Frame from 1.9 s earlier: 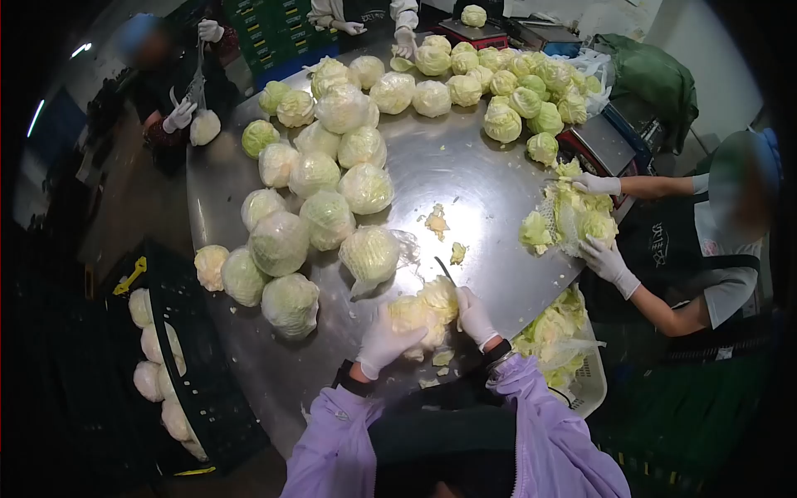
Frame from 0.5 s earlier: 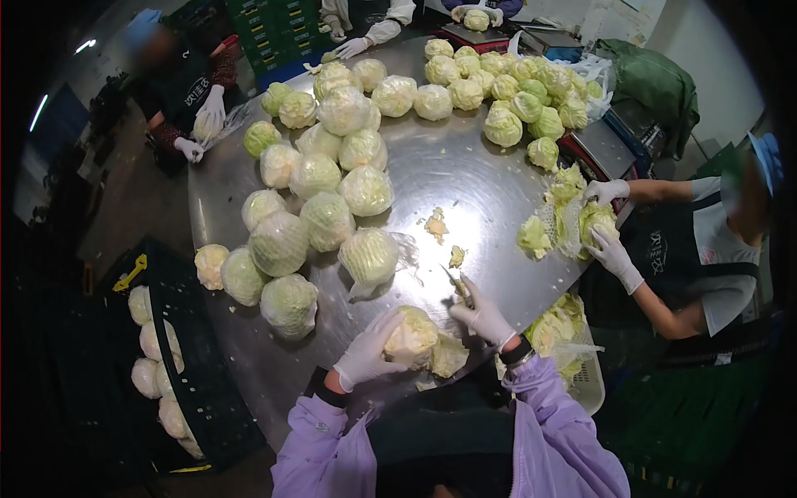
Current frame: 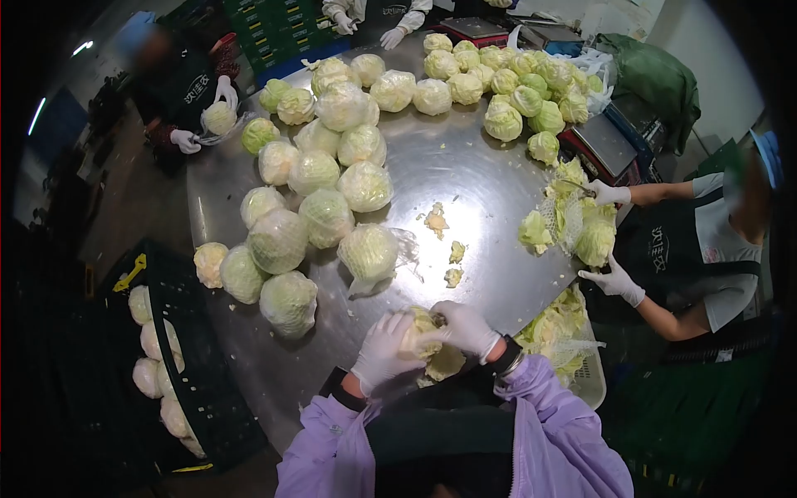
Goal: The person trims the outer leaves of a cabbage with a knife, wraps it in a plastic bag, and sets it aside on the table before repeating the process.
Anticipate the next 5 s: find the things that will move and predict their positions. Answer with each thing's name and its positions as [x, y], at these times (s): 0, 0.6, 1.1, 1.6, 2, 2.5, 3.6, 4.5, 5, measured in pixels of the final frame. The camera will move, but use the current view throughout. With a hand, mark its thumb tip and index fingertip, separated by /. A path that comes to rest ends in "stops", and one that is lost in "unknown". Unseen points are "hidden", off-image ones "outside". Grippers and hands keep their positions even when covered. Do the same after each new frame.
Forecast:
curved knife: [449, 298] [437, 316] [439, 308] [442, 300] [444, 294] [456, 294] hidden [453, 306] [474, 264]
pale yellow cabbage: [418, 334] [398, 333] [396, 323] [398, 320] [405, 324] [379, 343] [370, 341] [419, 337] [470, 216]
bunch of loose cabbage leaves: [445, 362] [445, 362] [445, 362] [445, 362] [445, 362] [430, 324] [490, 278] [524, 243] [524, 243]
left hand: [421, 364]/[411, 313] [399, 363]/[386, 312] [406, 346]/[381, 300] [409, 346]/[383, 301] [413, 351]/[395, 297] [376, 377]/[364, 328] [334, 342]/[359, 322] [388, 339]/[412, 326] [286, 331]/[280, 322]
right hand: [423, 332]/[435, 318] [428, 331]/[431, 303] [415, 317]/[410, 299] [401, 328]/[407, 298] [430, 310]/[427, 307] [443, 299]/[442, 305] [473, 312]/[474, 306] [449, 330]/[434, 312] [497, 222]/[473, 231]

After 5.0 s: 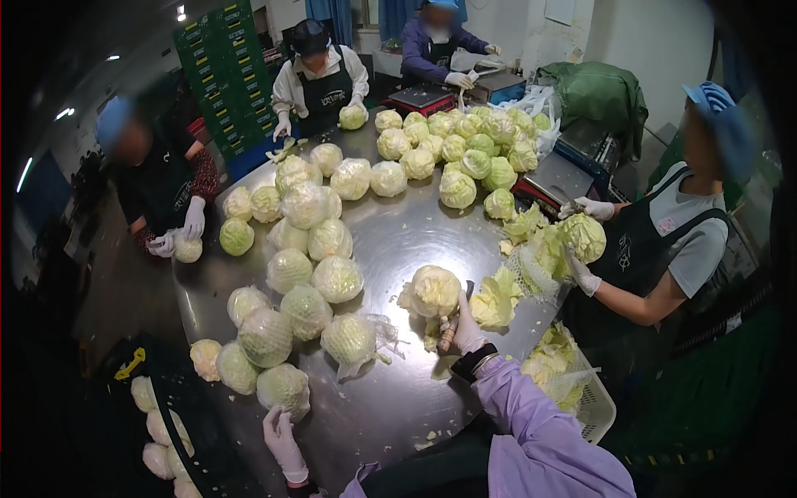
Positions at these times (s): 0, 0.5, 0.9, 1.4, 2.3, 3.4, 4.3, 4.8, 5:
curved knife: [447, 334] [450, 346] [459, 362] [411, 398] [435, 408] [459, 418] [451, 381] [419, 408] [416, 420]
pale yellow cabbage: [435, 291] [442, 227] stops
light green cabbage: [283, 391] [286, 392] [286, 398] [387, 418] [397, 437] [437, 420] [430, 428] [411, 443] [410, 446]
clear plastic wrap with foam net: hidden hidden hidden hidden [401, 436] [434, 421] [426, 426] [421, 438] [424, 445]
left hand: [284, 416]/[278, 409] [284, 402]/[253, 395] [292, 413]/[262, 390] [387, 435]/[359, 404] [402, 456]/[367, 421] [454, 434]/[425, 402] [435, 437]/[411, 406] [402, 441]/[400, 428] [420, 444]/[425, 425]
right hand: [461, 292]/[441, 304] [460, 359]/[456, 343] [457, 378]/[459, 364] [405, 429]/[402, 401] [436, 431]/[428, 417] [466, 429]/[473, 425] [443, 404]/[441, 409] [423, 437]/[421, 441] [429, 447]/[426, 450]

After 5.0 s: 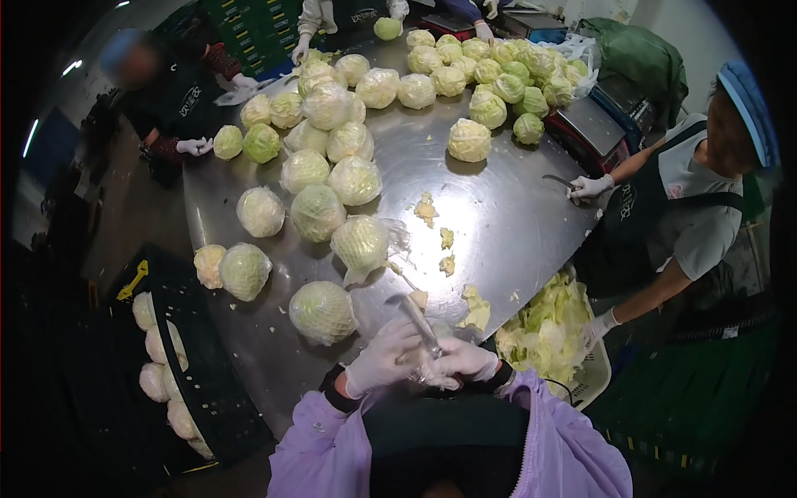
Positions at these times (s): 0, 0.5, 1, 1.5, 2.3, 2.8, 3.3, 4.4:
curved knife: [425, 329] [463, 296] [420, 266] [460, 283] [562, 300] [404, 238] [409, 248] [450, 304]
light green cabbage: [415, 360] [417, 362] [427, 352] [421, 323] [397, 295] [408, 314] [402, 314] [435, 312]
clear plastic wrap with foam net: [426, 366] [422, 336] [408, 321] [387, 319] [541, 355] hidden hidden hidden
left hand: [424, 361]/[432, 339] [397, 327]/[401, 324] [387, 326]/[402, 315] [412, 341]/[416, 325] [380, 330]/[357, 305] [415, 346]/[394, 306] [409, 345]/[371, 303] [451, 336]/[416, 284]
right hand: [436, 362]/[431, 367] [455, 327]/[458, 328] [423, 293]/[420, 287] [445, 313]/[446, 296] [551, 325]/[556, 312] [407, 259]/[399, 238] [415, 271]/[415, 264] [465, 329]/[469, 307]

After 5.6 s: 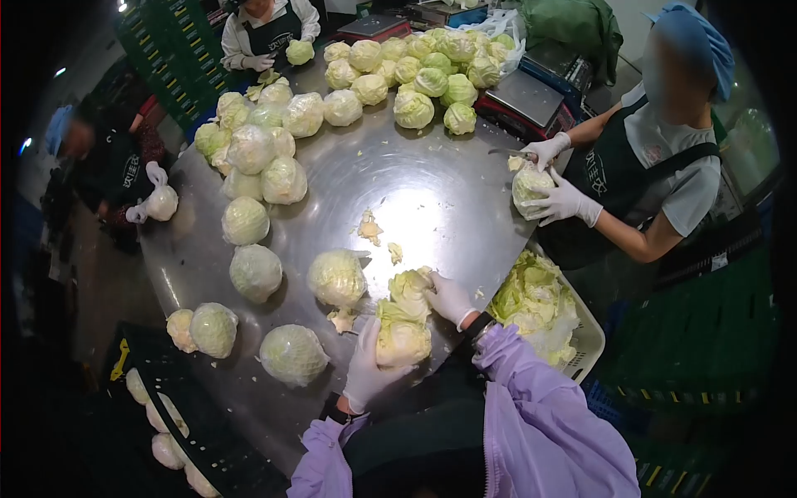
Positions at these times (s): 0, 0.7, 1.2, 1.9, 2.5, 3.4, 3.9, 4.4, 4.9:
curved knife: hidden [424, 308] [417, 313] [474, 281] [425, 326] [428, 319] [439, 317] [384, 268] [343, 224]
light green cabbage: [402, 337] [398, 339] [367, 362] [349, 375] [380, 362] [338, 355] [379, 291] [303, 150] [303, 150]
plastic-wrapped cabbage: [293, 355] [293, 355] [293, 355] [293, 355] [293, 355] [293, 355] [293, 355] [293, 355] [313, 367]
plastic-wrapped cabbage: [337, 278] [337, 278] [337, 278] [337, 278] [337, 278] [337, 278] [337, 278] [336, 280] [307, 294]
bunch of loose cabbage leaves: [410, 290] [384, 304] [393, 345] [460, 317] [513, 327] [513, 327] hidden hidden hidden
left hand: [411, 367]/[378, 321] [415, 354]/[372, 326] [380, 373]/[339, 347] [356, 378]/[328, 353] [360, 346]/[384, 328] [351, 351]/[375, 326] [337, 374]/[324, 355] [278, 354]/[259, 349] [327, 386]/[279, 366]
right hand: [425, 292]/[428, 279] [426, 330]/[427, 311] [412, 321]/[416, 298] [478, 306]/[478, 292] [428, 347]/[410, 334] [423, 346]/[414, 324] [449, 278]/[424, 286] [371, 280]/[373, 269] [352, 243]/[346, 224]

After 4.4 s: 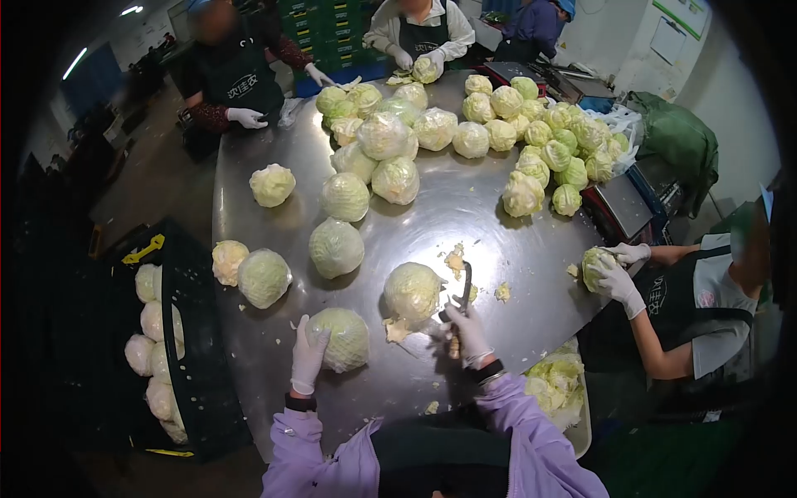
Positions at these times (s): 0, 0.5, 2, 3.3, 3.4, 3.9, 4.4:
curved knife: [463, 303] [439, 246] [471, 374] [467, 362] [467, 361] [471, 356] [468, 352]
plastic-wrapped cabbage: [337, 340] [352, 359] [437, 378] [438, 376] [438, 374] [440, 376] [444, 371]
plastic-wrapped cabbage: [413, 293] [381, 292] stops
left hand: [330, 333]/[308, 319] [361, 383]/[323, 344] [437, 410]/[424, 358] [454, 404]/[456, 377] [454, 404]/[456, 378] [464, 402]/[466, 377] [480, 401]/[480, 376]
right hand: [450, 308]/[451, 298] [439, 266]/[441, 247] [468, 381]/[456, 380] [451, 387]/[453, 376] [449, 385]/[453, 373] [454, 378]/[457, 366] [455, 375]/[456, 366]

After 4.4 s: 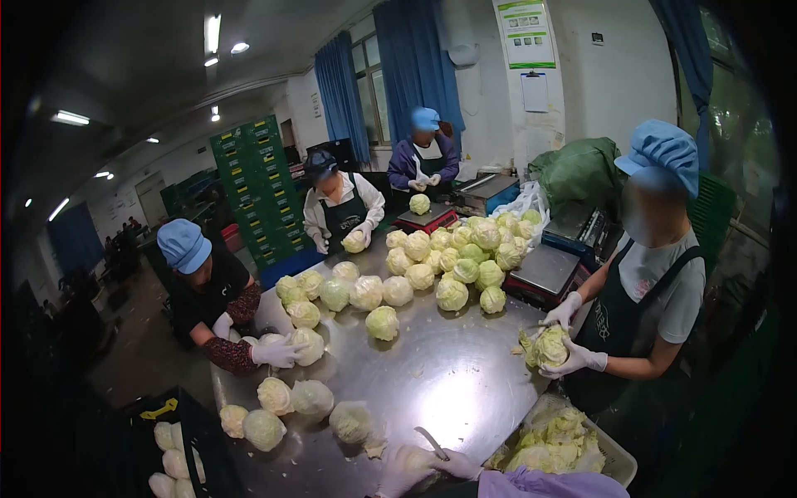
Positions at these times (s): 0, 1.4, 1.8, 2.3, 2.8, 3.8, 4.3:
curved knife: [435, 446] [439, 458] [431, 483] [427, 472] [469, 442] [459, 446] [427, 438]
plastic-wrapped cabbage: [415, 463] [414, 473] outside [406, 495] [410, 495] [385, 482] [383, 488]
left hand: [438, 471]/[431, 453] [421, 484]/[405, 465] outside/[370, 487] outside/[391, 475] outside/[395, 472] [384, 497]/[378, 493] outside
right hand: [428, 465]/[432, 460] [425, 483]/[431, 464] outside/[422, 493] [420, 490]/[424, 479] [461, 459]/[468, 455] [441, 462]/[439, 469] [414, 449]/[412, 458]

